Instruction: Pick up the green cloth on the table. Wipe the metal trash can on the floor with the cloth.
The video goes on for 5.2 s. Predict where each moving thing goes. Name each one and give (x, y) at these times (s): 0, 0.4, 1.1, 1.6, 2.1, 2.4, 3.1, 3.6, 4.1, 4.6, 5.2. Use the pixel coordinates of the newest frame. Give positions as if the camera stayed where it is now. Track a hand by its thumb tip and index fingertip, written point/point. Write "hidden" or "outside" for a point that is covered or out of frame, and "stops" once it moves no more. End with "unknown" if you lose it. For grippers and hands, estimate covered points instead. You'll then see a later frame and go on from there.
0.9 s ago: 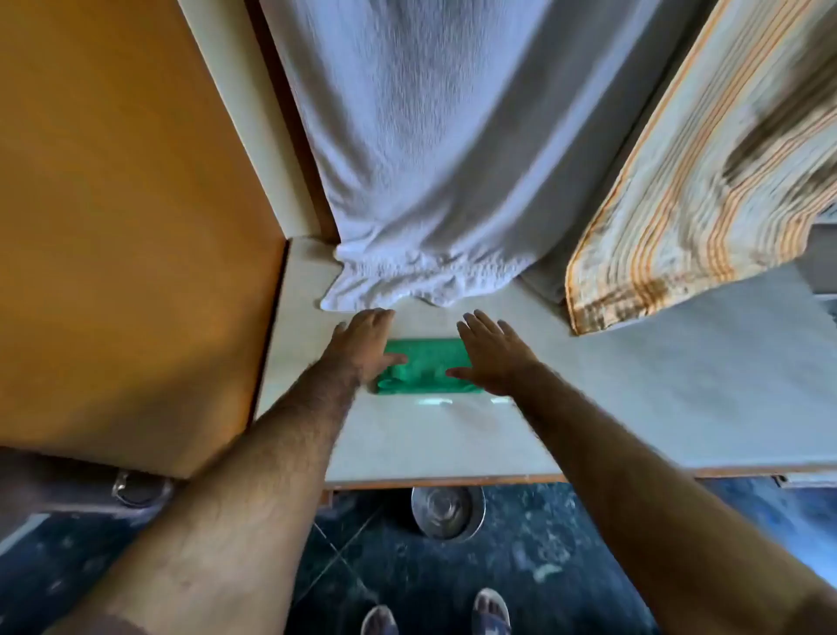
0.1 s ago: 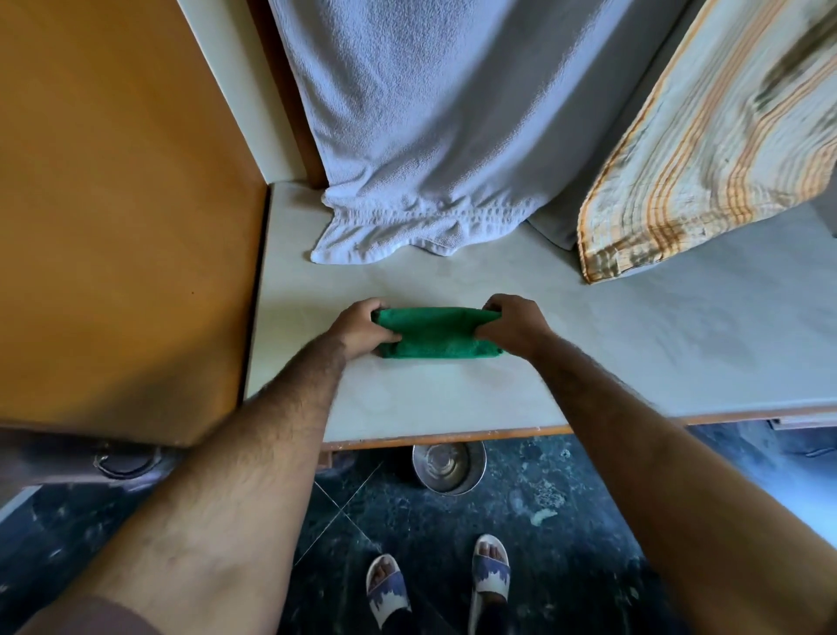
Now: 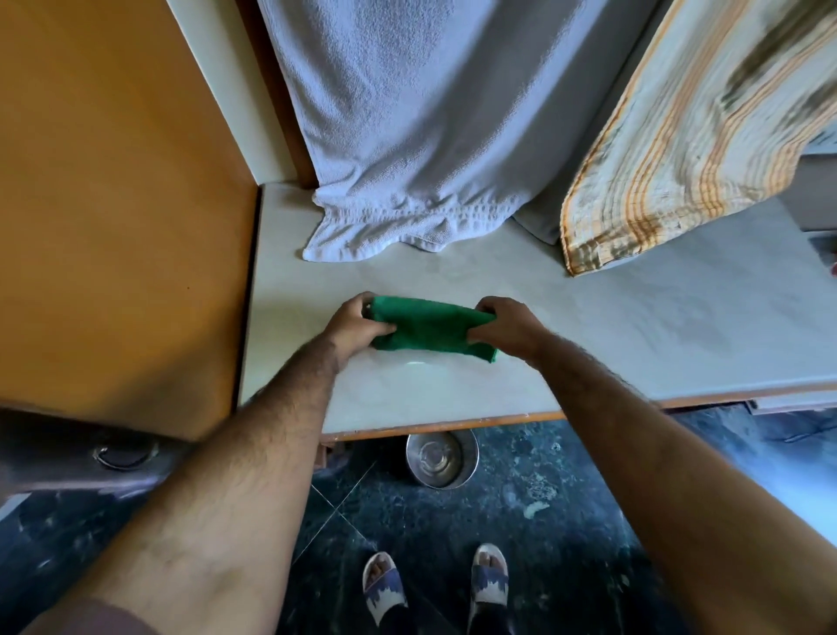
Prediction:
green folded cloth: (430, 326) (461, 431) (394, 491) (386, 477) (417, 455) (411, 471) (426, 488) (418, 469) (450, 456) (426, 463) (406, 462)
perforated metal trash can: (441, 457) (441, 457) (441, 457) (436, 464) (431, 479) (440, 486) (456, 496) (432, 471) (430, 493) (430, 497) (426, 488)
left hand: (393, 329)/(387, 308) (431, 402)/(427, 381) (406, 472)/(397, 466) (395, 469)/(391, 462) (426, 450)/(413, 437) (411, 454)/(408, 450) (423, 464)/(421, 465) (422, 462)/(408, 450) (458, 448)/(453, 432) (429, 451)/(426, 451) (406, 456)/(395, 451)
right hand: (473, 339)/(474, 325) (475, 434)/(466, 415) (402, 517)/(397, 488) (428, 488)/(430, 480) (432, 480)/(430, 471) (440, 490)/(440, 483) (453, 482)/(460, 476) (455, 481)/(458, 469) (457, 491)/(455, 479) (450, 491)/(450, 481) (455, 486)/(456, 476)

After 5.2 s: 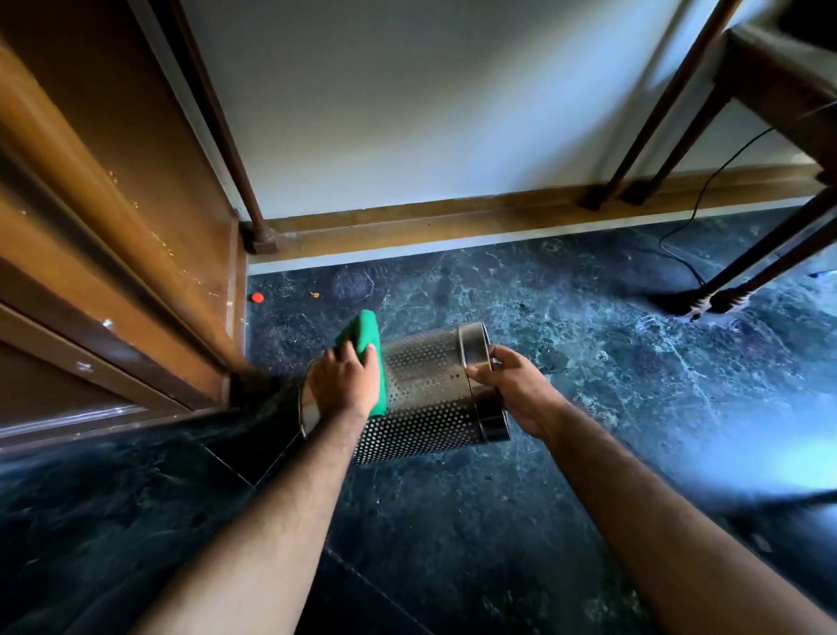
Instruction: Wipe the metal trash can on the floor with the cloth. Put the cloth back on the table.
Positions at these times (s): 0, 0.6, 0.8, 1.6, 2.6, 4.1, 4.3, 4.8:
green folded cloth: (368, 360) (393, 365) (413, 332) (414, 354) (357, 399) (328, 268) (331, 162) hidden
perforated metal trash can: (408, 393) (389, 399) (381, 397) (395, 411) (408, 423) (431, 313) stops
left hand: (366, 347)/(347, 348) (393, 362)/(372, 352) (426, 336)/(403, 336) (411, 336)/(406, 343) (370, 355)/(371, 385) (311, 244)/(320, 259) (299, 129)/(227, 173) unknown
right hand: (464, 375)/(463, 361) (458, 396)/(438, 364) (446, 396)/(423, 355) (435, 353)/(433, 350) (425, 372)/(422, 348) (368, 314)/(369, 293) (424, 164)/(383, 154) unknown

